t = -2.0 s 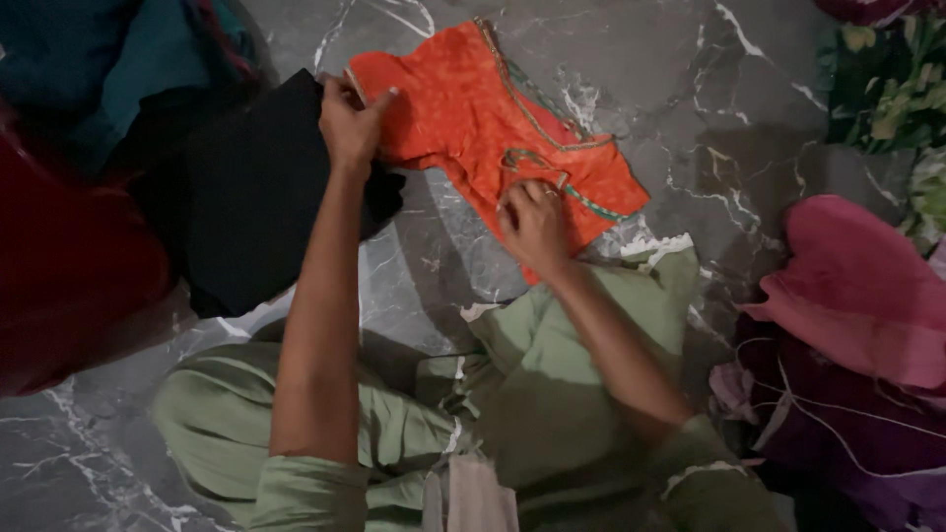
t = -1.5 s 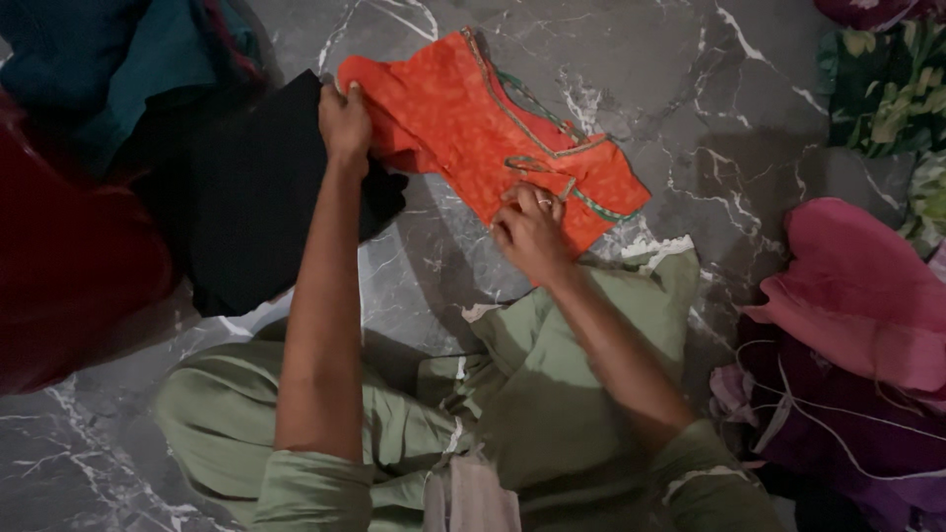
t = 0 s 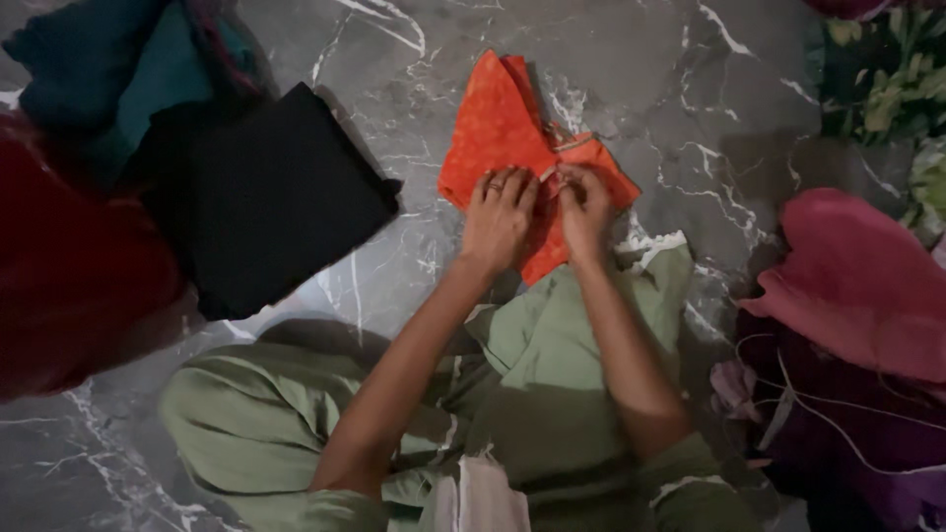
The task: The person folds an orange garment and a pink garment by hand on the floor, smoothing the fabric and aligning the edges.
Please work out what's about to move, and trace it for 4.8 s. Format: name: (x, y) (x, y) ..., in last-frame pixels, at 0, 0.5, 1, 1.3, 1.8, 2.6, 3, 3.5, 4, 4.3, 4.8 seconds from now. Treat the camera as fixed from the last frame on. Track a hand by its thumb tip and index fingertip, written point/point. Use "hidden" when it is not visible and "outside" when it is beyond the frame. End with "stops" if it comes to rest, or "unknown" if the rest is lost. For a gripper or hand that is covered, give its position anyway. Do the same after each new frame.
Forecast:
orange blouse with gold trim: (520, 148) (527, 159) (528, 174) (544, 187) (544, 175) (540, 176) (492, 192) (485, 186) (478, 209) (471, 211) (462, 206)
left hand: (530, 208)/(531, 173) (504, 219)/(501, 174) (531, 274)/(523, 237) (530, 274)/(516, 254) (527, 274)/(514, 245) (502, 236)/(504, 206) (529, 255)/(520, 237) (496, 262)/(481, 218) (414, 312)/(404, 282) (424, 304)/(416, 275) (426, 306)/(419, 276)
right hand: (566, 184)/(564, 170) (547, 173)/(558, 163) (563, 183)/(557, 168) (588, 225)/(582, 207) (524, 250)/(524, 207) (520, 249)/(525, 211) (545, 231)/(550, 200) (506, 252)/(503, 223) (512, 249)/(516, 220) (511, 252)/(515, 224) (479, 269)/(479, 244)

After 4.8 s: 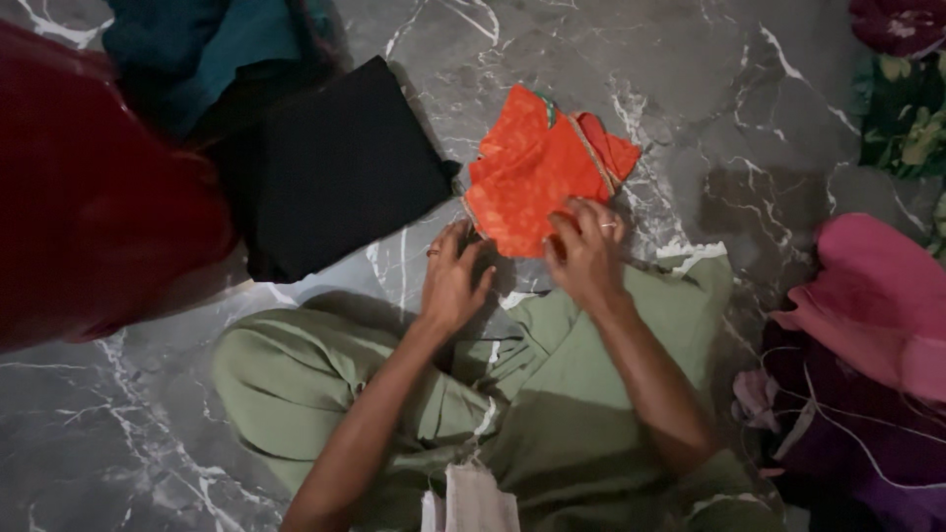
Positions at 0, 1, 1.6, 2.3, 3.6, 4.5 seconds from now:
left hand: (489, 271)/(486, 241) (490, 272)/(487, 243) (490, 274)/(488, 245) (490, 275)/(489, 246) (477, 286)/(483, 247) (472, 272)/(482, 244)
right hand: (549, 239)/(553, 215) (545, 237)/(546, 212) (548, 235)/(552, 195) (544, 237)/(546, 214) (538, 260)/(535, 236) (539, 255)/(536, 233)

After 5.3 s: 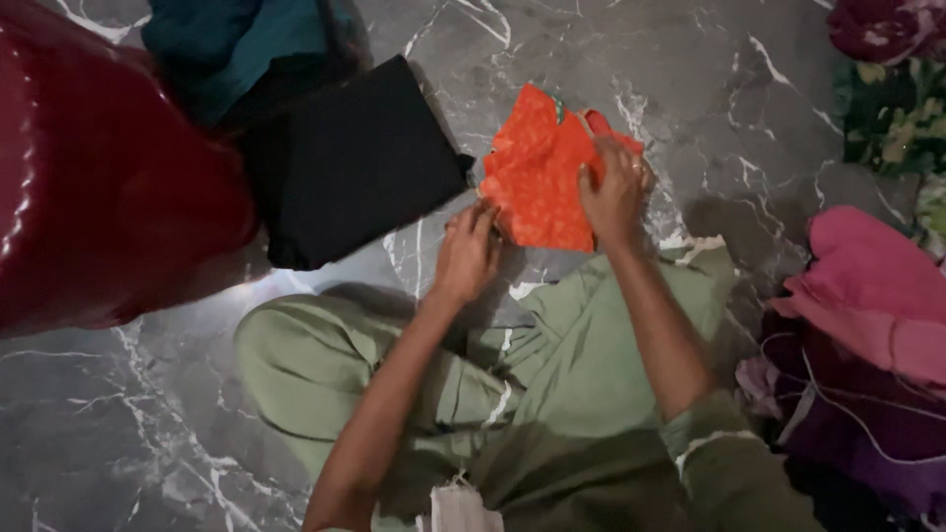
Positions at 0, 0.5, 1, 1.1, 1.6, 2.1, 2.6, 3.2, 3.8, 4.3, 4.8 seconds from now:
left hand: (494, 240)/(493, 208) (506, 173)/(506, 151) (502, 156)/(498, 148) (501, 156)/(496, 150) (452, 197)/(445, 183) (456, 258)/(449, 229) (476, 232)/(469, 223) (508, 241)/(473, 189) (516, 220)/(511, 210) (503, 236)/(496, 227) (517, 222)/(512, 221)
right hand: (583, 171)/(598, 144) (576, 142)/(587, 141) (597, 129)/(610, 120) (583, 149)/(593, 135) (521, 242)/(526, 208) (521, 263)/(524, 212) (555, 235)/(552, 214) (555, 228)/(547, 213) (548, 231)/(542, 213) (547, 240)/(538, 213) (543, 239)/(536, 216)

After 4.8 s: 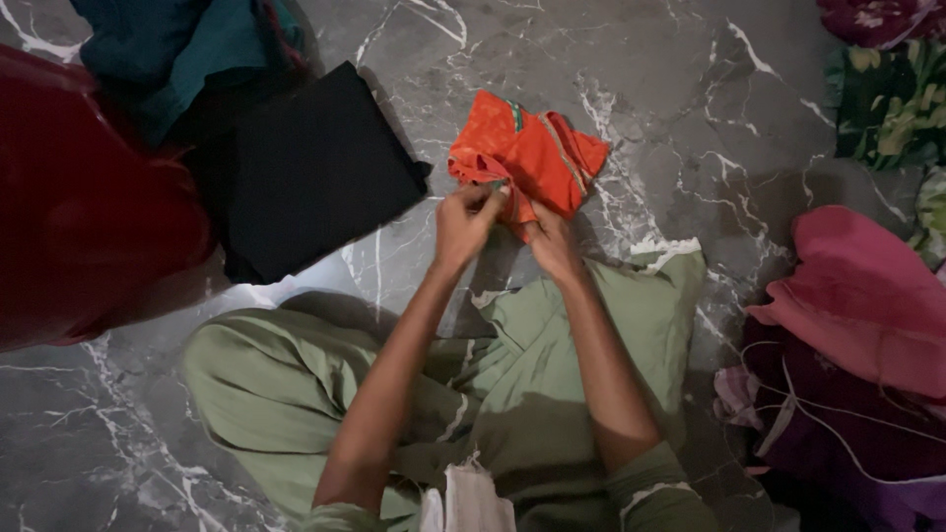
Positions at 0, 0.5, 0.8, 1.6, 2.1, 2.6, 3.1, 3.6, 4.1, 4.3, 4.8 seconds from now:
orange blouse with gold trim: (528, 157) (526, 159) (534, 162) (532, 166) (564, 136) (578, 143) stops
bright pink garment: (857, 296) (857, 296) (857, 296) (857, 296) (857, 296) (857, 296) (870, 282) (827, 192) (562, 213) (551, 204) (541, 208)
left hand: (500, 194)/(495, 195) (489, 217)/(486, 213) (482, 219)/(479, 218) (457, 240)/(459, 223) (470, 311)/(479, 263) (482, 305)/(487, 269) (485, 306)/(491, 270) (485, 298)/(488, 265) (462, 267)/(457, 260) (448, 246)/(445, 240) (484, 268)/(482, 242)
right hand: (529, 215)/(521, 193) (521, 227)/(513, 197) (506, 251)/(511, 213) (507, 244)/(507, 204) (559, 197)/(568, 174) (628, 223)/(638, 177) (808, 313)/(861, 290) (893, 216)/(892, 192) (507, 272)/(505, 239) (555, 261)/(554, 236) (579, 235)/(587, 211)

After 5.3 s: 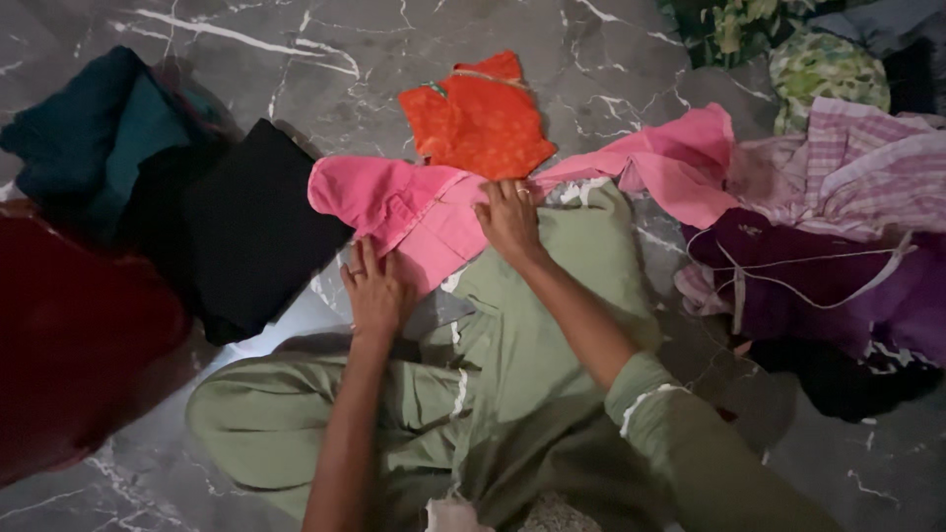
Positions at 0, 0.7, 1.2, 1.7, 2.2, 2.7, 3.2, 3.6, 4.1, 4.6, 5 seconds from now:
bright pink garment: (458, 207) (463, 212) (483, 229) (445, 245) (448, 249) (459, 246) (466, 235) (465, 244) (464, 244) (502, 200) (484, 220)
left hand: (412, 287)/(388, 248) (414, 308)/(411, 262) (424, 324)/(428, 274) (354, 274)/(338, 237) (353, 270)/(343, 256) (378, 267)/(381, 271) (381, 278)/(379, 259) (286, 293)/(313, 280) (359, 271)/(338, 251) (353, 281)/(337, 260) (346, 276)/(328, 253)
right hand: (478, 208)/(484, 195) (423, 262)/(415, 252) (427, 256)/(419, 254) (443, 232)/(441, 218) (427, 288)/(422, 278) (421, 291)/(421, 286) (439, 264)/(432, 261) (610, 185)/(617, 167) (742, 157)/(747, 160) (533, 43)/(548, 28) (528, 217)/(546, 176)

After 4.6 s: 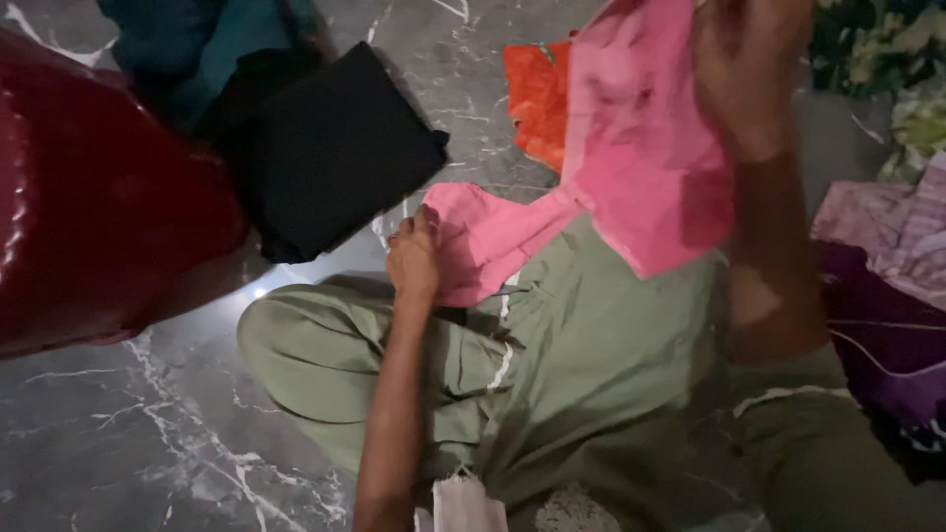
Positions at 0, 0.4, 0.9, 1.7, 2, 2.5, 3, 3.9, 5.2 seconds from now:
bright pink garment: (599, 177) (565, 195) (572, 184) (553, 198) (524, 185) (529, 174) (573, 172) (542, 178) (538, 214)
left hand: (433, 229)/(420, 206) (428, 223)/(416, 197) (473, 263)/(461, 227) (502, 254)/(475, 199) (467, 214)/(472, 205) (478, 223)/(480, 215) (464, 213)/(445, 190) (608, 239)/(608, 217) (446, 193)/(445, 171)
right hand: (711, 6)/outside (621, 200)/(650, 161) (621, 170)/(637, 178) (463, 284)/(458, 252) (454, 332)/(442, 300) (539, 197)/(541, 164) (683, 53)/(677, 41) (620, 219)/(624, 186) (611, 249)/(649, 186)

